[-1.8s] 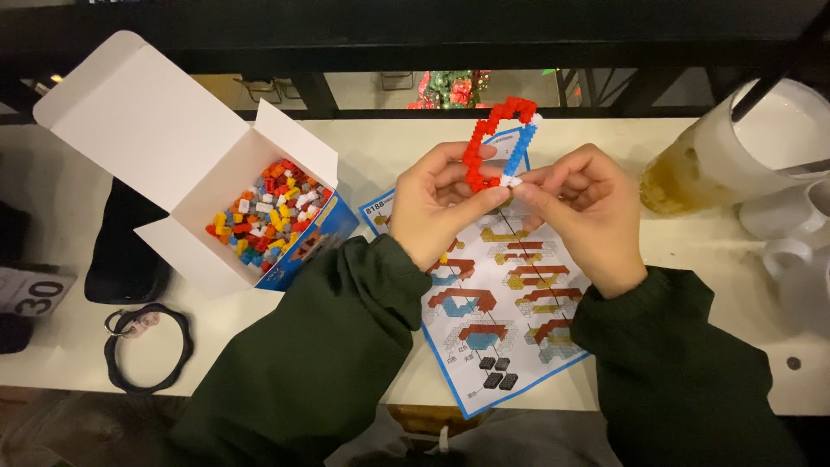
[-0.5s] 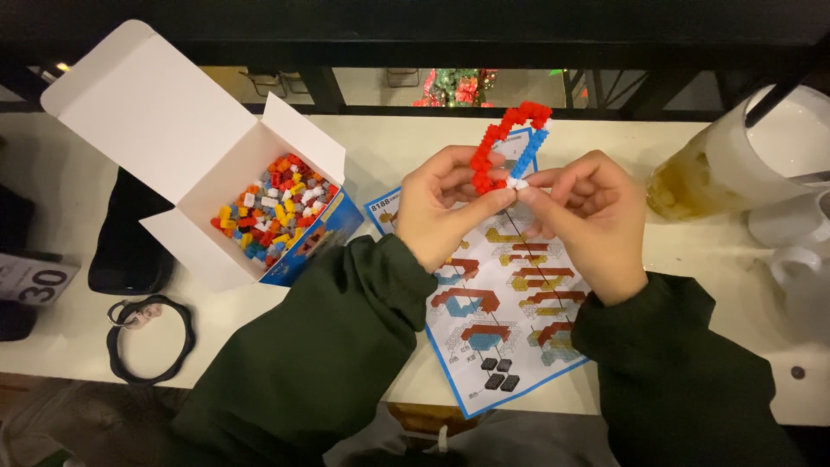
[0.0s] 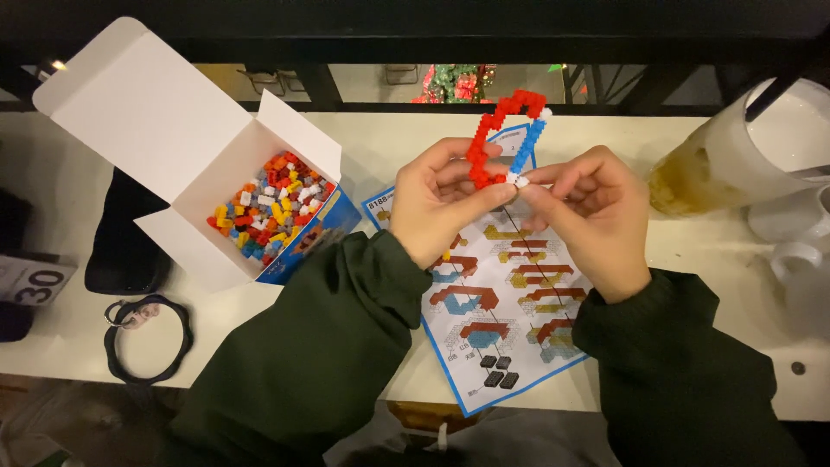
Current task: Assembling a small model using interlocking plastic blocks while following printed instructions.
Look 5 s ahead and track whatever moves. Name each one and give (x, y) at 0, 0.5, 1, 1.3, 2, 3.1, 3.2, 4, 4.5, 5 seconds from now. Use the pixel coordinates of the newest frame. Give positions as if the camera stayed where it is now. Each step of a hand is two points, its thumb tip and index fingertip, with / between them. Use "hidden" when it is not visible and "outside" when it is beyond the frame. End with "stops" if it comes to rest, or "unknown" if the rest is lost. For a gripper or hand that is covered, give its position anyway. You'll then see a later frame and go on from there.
red, blue and white block model: (507, 140) (511, 141) (513, 141) (513, 141) (511, 142) (515, 147) (515, 148) (505, 159) stops
left hand: (514, 192)/(499, 146) (515, 195)/(500, 150) (516, 193)/(504, 148) (517, 194)/(504, 149) (516, 192)/(500, 150) (519, 193)/(503, 154) (519, 193)/(503, 154) (510, 194)/(485, 159) stops
right hand: (525, 189)/(556, 194) (530, 190)/(562, 196) (529, 188)/(566, 195) (528, 188)/(565, 195) (526, 188)/(559, 197) (527, 191)/(561, 203) (527, 192)/(561, 205) (524, 201)/(551, 207) (514, 197)/(531, 169) (512, 202)/(519, 184)

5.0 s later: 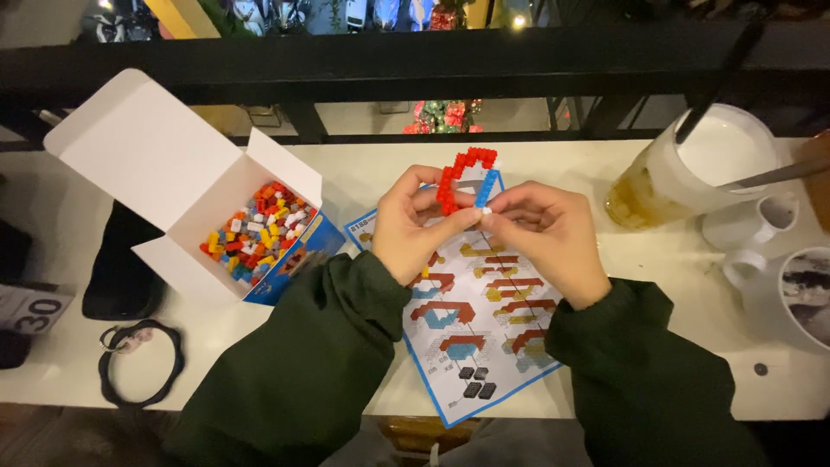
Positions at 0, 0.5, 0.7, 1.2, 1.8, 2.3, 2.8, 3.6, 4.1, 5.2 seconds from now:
right hand: (481, 219)/(487, 204) (477, 223)/(484, 207) (477, 224)/(481, 211) (484, 227)/(480, 221) stops

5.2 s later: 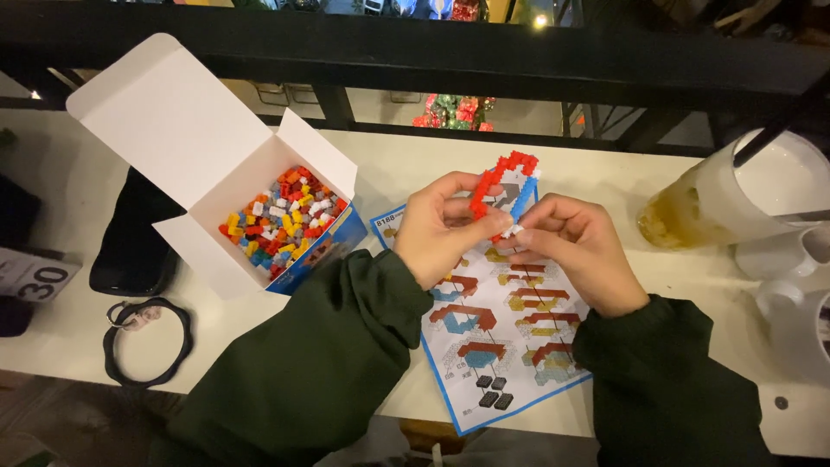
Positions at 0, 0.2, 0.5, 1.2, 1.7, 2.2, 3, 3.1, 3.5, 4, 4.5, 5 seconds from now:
red, blue and white block model: (504, 196) (505, 195) (504, 193) (505, 200) (493, 210) (504, 209) (508, 204) (507, 205) (510, 206) (510, 207) (504, 204) (499, 230)
small white block: (516, 230) (516, 228) (517, 227) (521, 234) (512, 239) (524, 239) (523, 244) (522, 244) (523, 246) (522, 241) (521, 239) (536, 254)
left hand: (510, 222)/(500, 186) (508, 222)/(498, 187) (510, 220)/(500, 187) (516, 241)/(502, 198) (506, 242)/(483, 194) (516, 252)/(496, 193) (511, 257)/(492, 187) (510, 257)/(493, 188) (512, 257)/(495, 188) (516, 254)/(495, 193) (509, 248)/(491, 200) (495, 270)/(485, 205)
right hand: (515, 238)/(514, 232) (514, 237)/(515, 232) (512, 235)/(516, 226) (519, 244)/(520, 230) (515, 248)/(514, 233) (521, 249)/(523, 234) (523, 253)/(518, 246) (522, 253)/(518, 246) (522, 252)/(519, 247) (520, 249)/(523, 240) (516, 244)/(519, 236) (546, 262)/(547, 263)

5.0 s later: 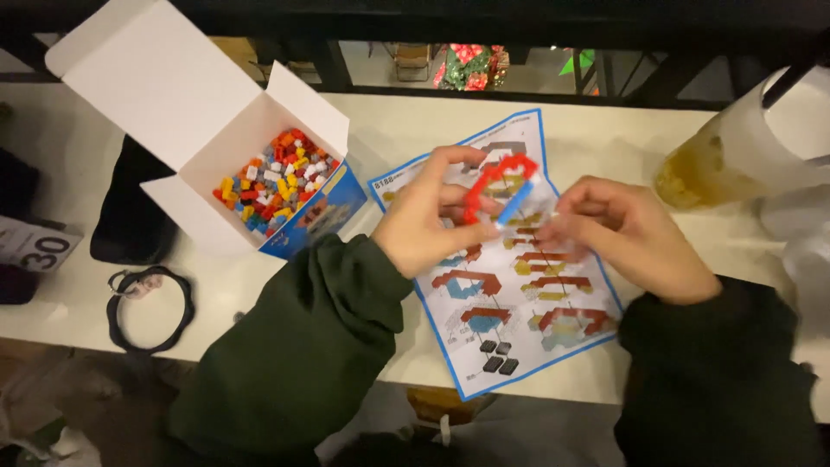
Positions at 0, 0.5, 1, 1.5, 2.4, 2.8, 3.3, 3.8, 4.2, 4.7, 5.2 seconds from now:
red, blue and white block model: (501, 191) (526, 213) (513, 216) (513, 216) (507, 215) stops
blue-bordered instruction sheet: (499, 252) (503, 235) (501, 235) (498, 237) (492, 233) stops
small white block: (540, 216) (554, 231) (542, 245) (531, 258) (521, 251) (520, 247) (521, 240) (520, 238) (519, 237) hidden hidden
left hand: (496, 232)/(485, 165) (507, 278)/(519, 206) (514, 314)/(515, 234) (508, 327)/(502, 235) (479, 256)/(497, 211) (496, 255)/(494, 234) (512, 259)/(491, 240) (513, 259)/(506, 233) stops
right hand: (551, 223)/(552, 225) (553, 242)/(563, 239) (541, 265)/(554, 260) (529, 264)/(535, 249) (520, 262)/(523, 239) (525, 254)/(525, 241) (527, 243)/(529, 233) (526, 240)/(529, 233) (527, 239)/(529, 233) (524, 237)/(527, 231) (543, 240)/(545, 252)

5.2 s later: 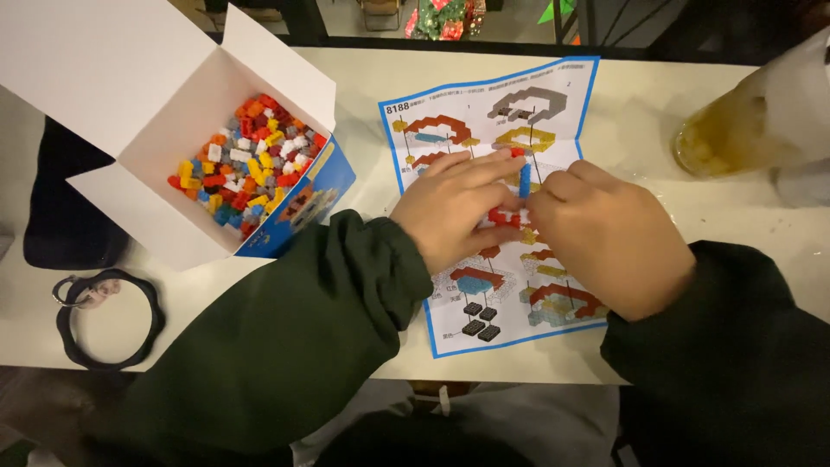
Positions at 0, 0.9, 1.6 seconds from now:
left hand: (519, 237)/(517, 213) (525, 235)/(525, 195) (519, 232)/(533, 208)
right hand: (557, 214)/(560, 226) (539, 218)/(543, 206) (539, 220)/(544, 204)

